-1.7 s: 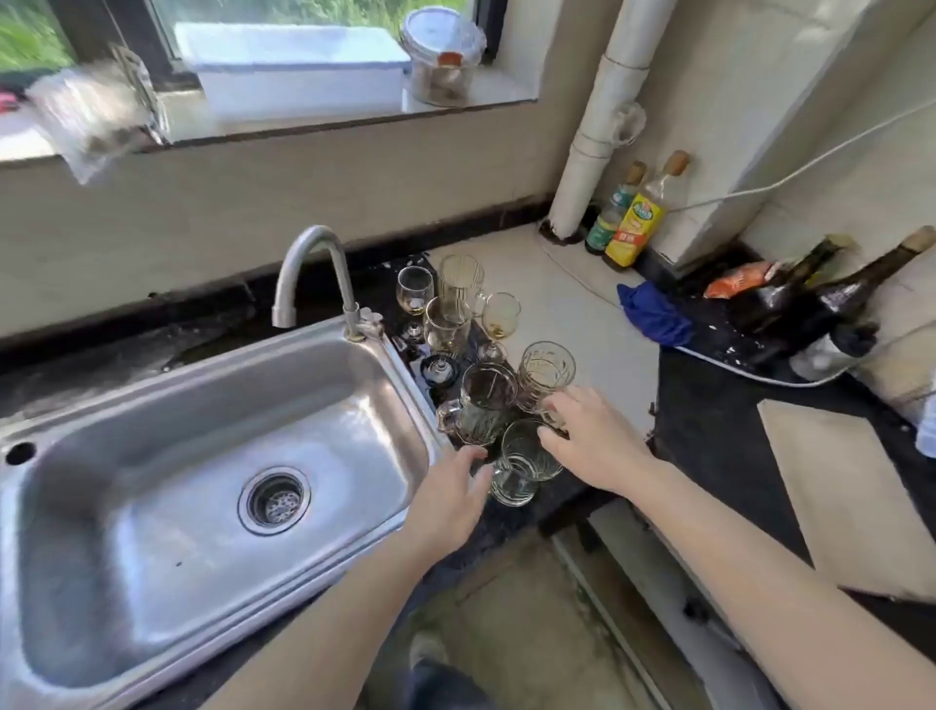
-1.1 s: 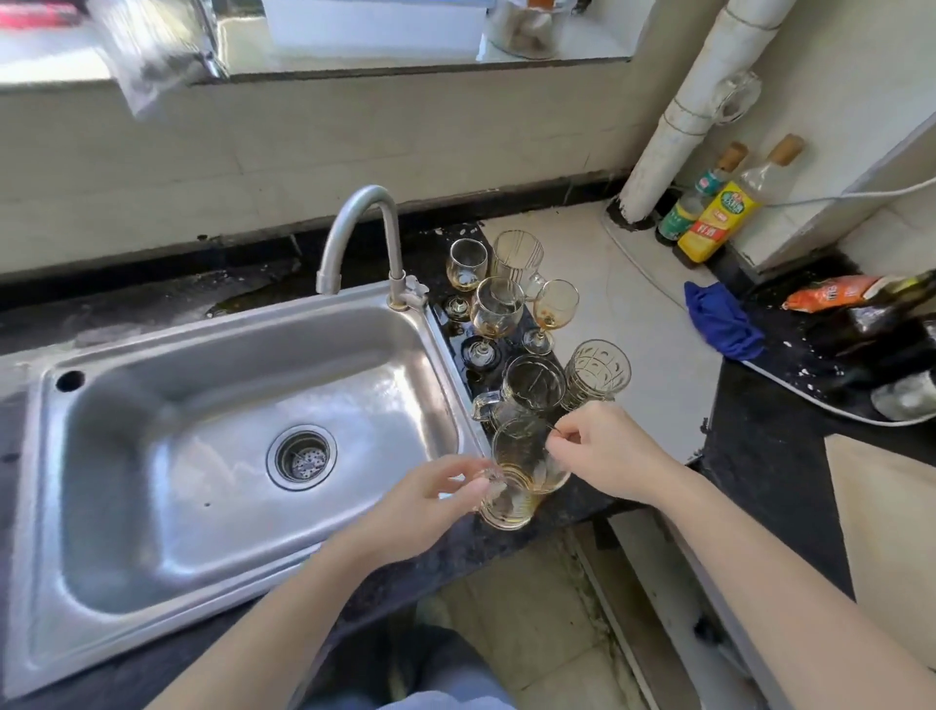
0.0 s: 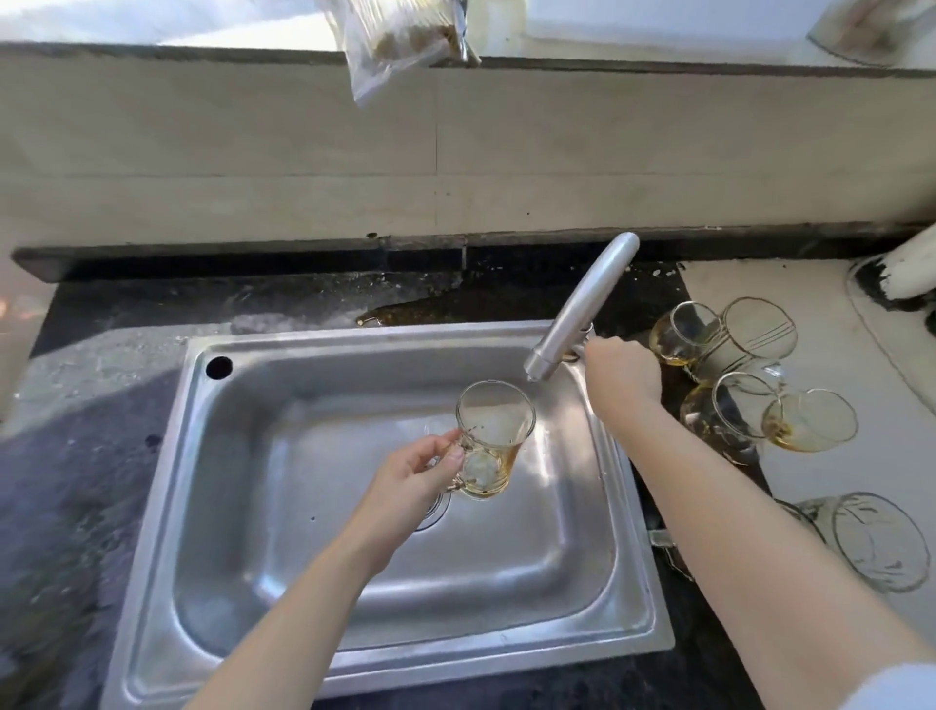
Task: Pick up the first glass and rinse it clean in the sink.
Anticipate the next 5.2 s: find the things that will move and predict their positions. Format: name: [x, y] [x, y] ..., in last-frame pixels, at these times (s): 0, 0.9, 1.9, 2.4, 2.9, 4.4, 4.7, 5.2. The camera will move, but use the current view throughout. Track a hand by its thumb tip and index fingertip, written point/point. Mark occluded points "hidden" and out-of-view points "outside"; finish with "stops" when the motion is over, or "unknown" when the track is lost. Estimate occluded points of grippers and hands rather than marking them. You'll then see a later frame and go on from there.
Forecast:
flared glass mug: [491, 438] [504, 448] [494, 422] [477, 452] [488, 475] [482, 387] [469, 389] [466, 393]
left hand: [460, 457]/[469, 467] [475, 448]/[478, 469] [458, 443]/[476, 436] [444, 447]/[447, 466] [442, 422]/[461, 442] [443, 374]/[463, 398] [439, 402]/[459, 406] [441, 427]/[453, 422]
right hand: [610, 367]/[601, 360] [549, 369]/[549, 411] [535, 376]/[491, 389] [501, 378]/[466, 406] [469, 379]/[503, 431] [514, 370]/[518, 398] [501, 369]/[519, 361] [515, 363]/[512, 371]

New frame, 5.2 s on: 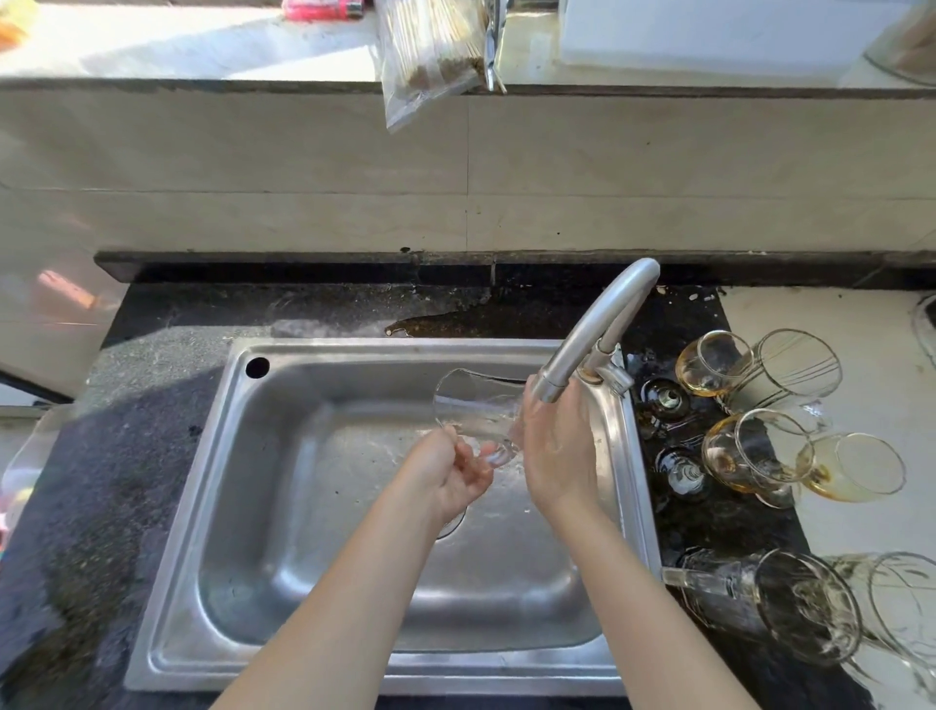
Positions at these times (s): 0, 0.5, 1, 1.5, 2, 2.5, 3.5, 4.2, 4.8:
flared glass mug: [480, 410] [486, 419] [500, 425] [567, 451] [539, 428] [503, 427] [496, 406] [533, 436] [526, 423]
left hand: [455, 441]/[465, 438] [459, 436]/[459, 450] [465, 457]/[452, 441] [512, 412]/[529, 411] [501, 418]/[513, 418] [471, 396]/[498, 433] [465, 376]/[478, 383] [499, 361]/[514, 417] [471, 379]/[486, 415]
right hand: [527, 384]/[526, 391] [524, 373]/[521, 406] [497, 367]/[493, 397] [580, 430]/[548, 435] [552, 402]/[563, 386] [512, 385]/[507, 407] [548, 386]/[512, 413] [550, 425]/[531, 442] [582, 414]/[550, 435]

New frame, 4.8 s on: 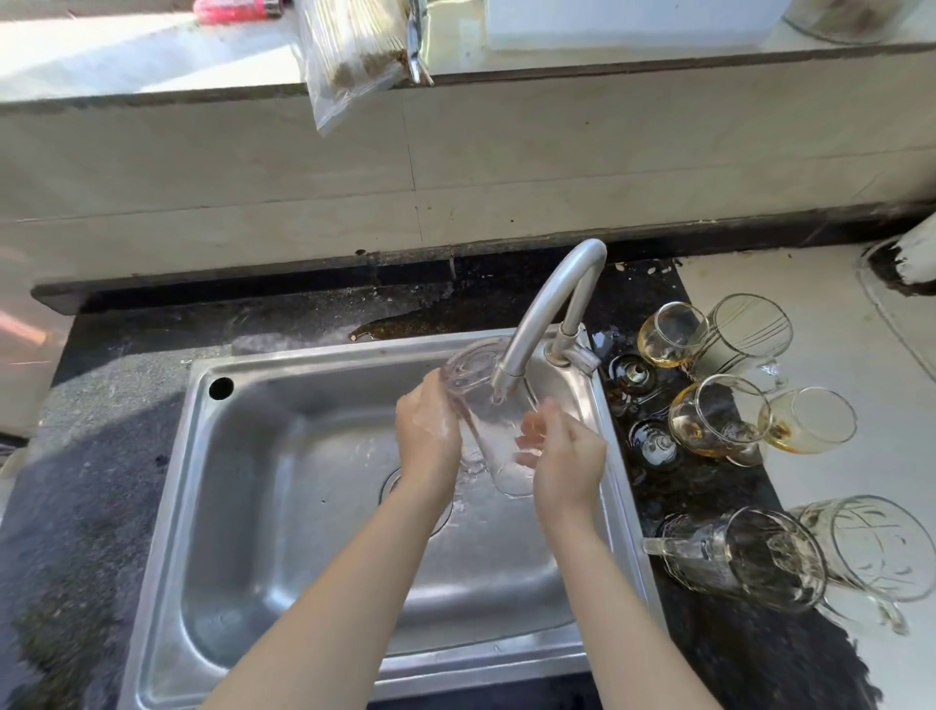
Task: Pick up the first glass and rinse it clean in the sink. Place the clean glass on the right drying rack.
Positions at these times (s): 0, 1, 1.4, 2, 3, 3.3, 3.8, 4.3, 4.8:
flared glass mug: [494, 414] [485, 426] [490, 417] [493, 454] [541, 538] [504, 515] [480, 601] outside hidden
left hand: [436, 376]/[454, 411] [465, 499]/[464, 483] [468, 492]/[463, 473] [464, 530]/[476, 523] [470, 573]/[480, 604] [481, 568]/[497, 601] [392, 625]/[408, 558] outside unknown
right hand: [549, 399]/[520, 423] [569, 379]/[579, 356] [595, 355]/[588, 340] [472, 507]/[475, 429] [477, 526]/[498, 510] [449, 548]/[516, 473] [473, 594]/[534, 536] outside unknown

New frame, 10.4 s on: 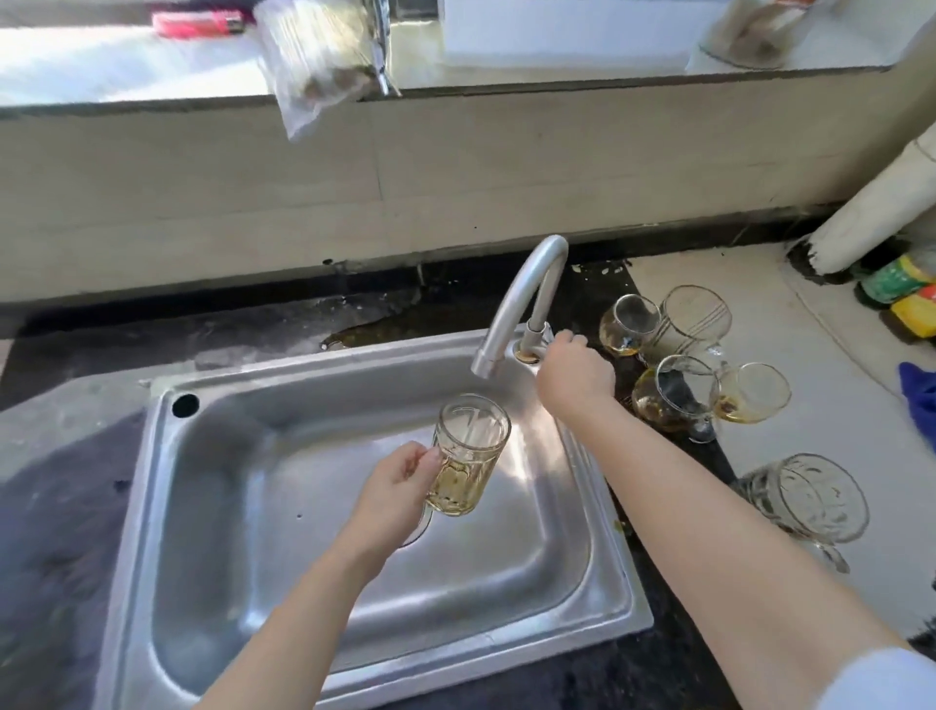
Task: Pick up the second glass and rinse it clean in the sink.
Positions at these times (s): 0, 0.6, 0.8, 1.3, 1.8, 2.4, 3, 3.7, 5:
straight paneled glass mug: [465, 455] [461, 447] [461, 446] [459, 453] [468, 447] [458, 463] [440, 444] [436, 406] [456, 406]
left hand: [439, 447]/[440, 474] [433, 444]/[433, 471] [432, 445]/[434, 470] [430, 451]/[430, 479] [437, 456]/[434, 476] [420, 447]/[436, 460] [405, 425]/[406, 460] [394, 404]/[399, 438] [416, 390]/[421, 406]
right hand: [555, 373]/[570, 341] [566, 360]/[544, 351] [564, 367]/[542, 350] [498, 400]/[492, 425] [503, 398]/[473, 404] [471, 390]/[464, 425] [442, 381]/[445, 404] [481, 385]/[464, 415] [471, 387]/[457, 409]

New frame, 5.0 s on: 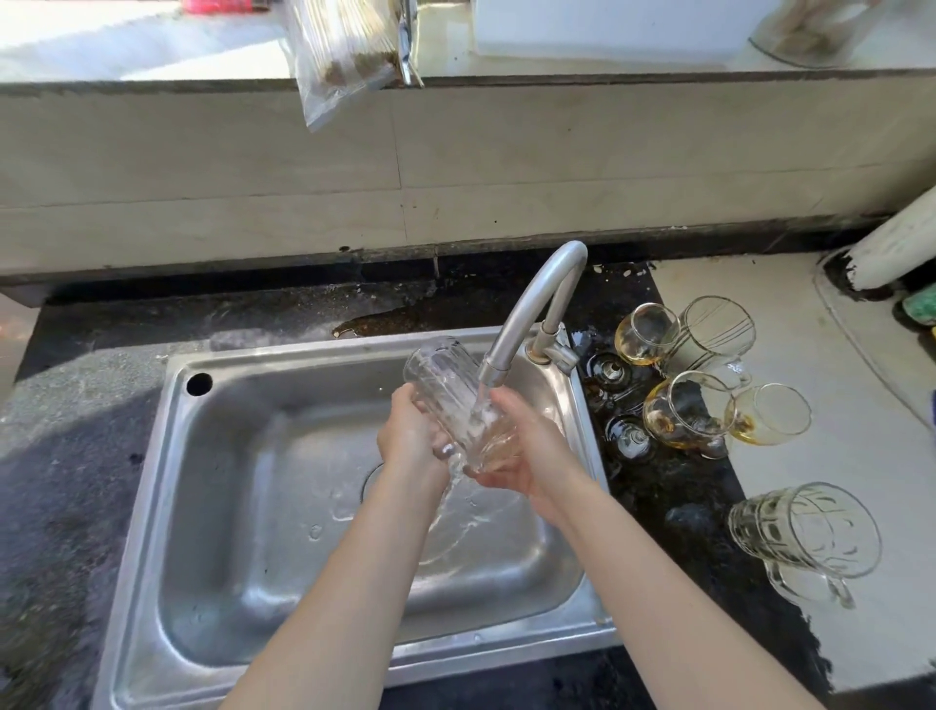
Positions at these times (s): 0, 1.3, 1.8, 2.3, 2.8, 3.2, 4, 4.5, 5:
straight paneled glass mug: [462, 405] [434, 398] [433, 425] [435, 427] [453, 409] [430, 447] [466, 469] [467, 466] [451, 470]
left hand: [423, 388]/[427, 405] [401, 404]/[399, 425] [406, 378]/[413, 402] [423, 405]/[417, 414] [448, 394]/[461, 392] [443, 399]/[469, 407] [484, 504]/[466, 431] [489, 502]/[458, 427] [479, 468]/[457, 441]
right hand: [478, 390]/[463, 410] [463, 371]/[450, 407] [454, 383]/[451, 412] [460, 361]/[462, 411] [494, 374]/[506, 421] [448, 379]/[483, 409] [523, 406]/[515, 409] [568, 374]/[557, 351] [554, 375]/[535, 354]

